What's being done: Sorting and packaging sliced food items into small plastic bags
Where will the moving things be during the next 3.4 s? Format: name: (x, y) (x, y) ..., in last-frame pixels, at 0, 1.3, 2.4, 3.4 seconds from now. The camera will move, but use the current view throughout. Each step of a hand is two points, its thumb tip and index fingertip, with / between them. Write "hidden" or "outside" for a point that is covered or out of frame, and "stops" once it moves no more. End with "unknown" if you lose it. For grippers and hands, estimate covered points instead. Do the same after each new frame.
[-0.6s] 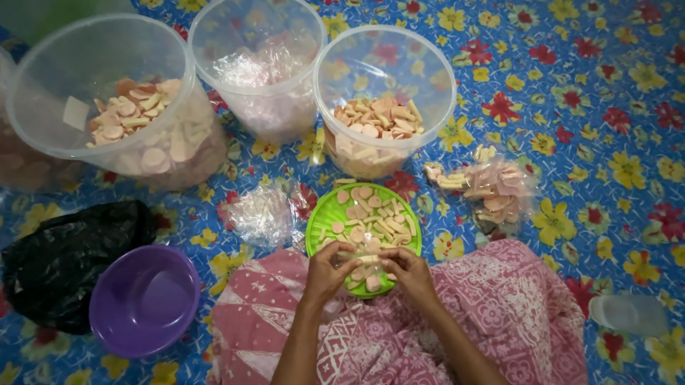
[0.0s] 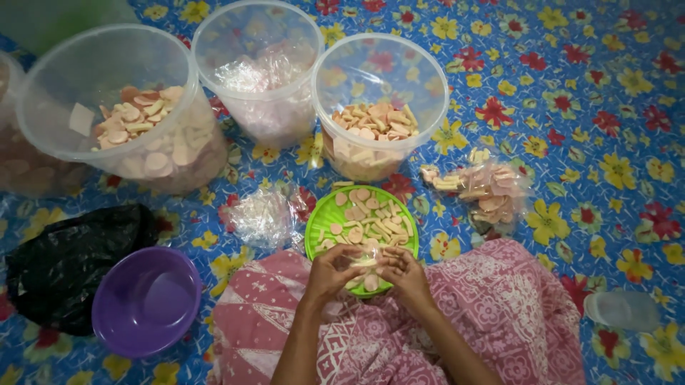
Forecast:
small clear plastic bag with food slices: (365, 259) (346, 255) (358, 254) (365, 265)
left hand: (370, 272)/(364, 250) (340, 257)/(326, 230) (350, 257)/(341, 233) (361, 271)/(357, 250)
right hand: (377, 270)/(387, 248) (413, 252)/(411, 243) (391, 249)/(394, 242) (381, 268)/(374, 262)

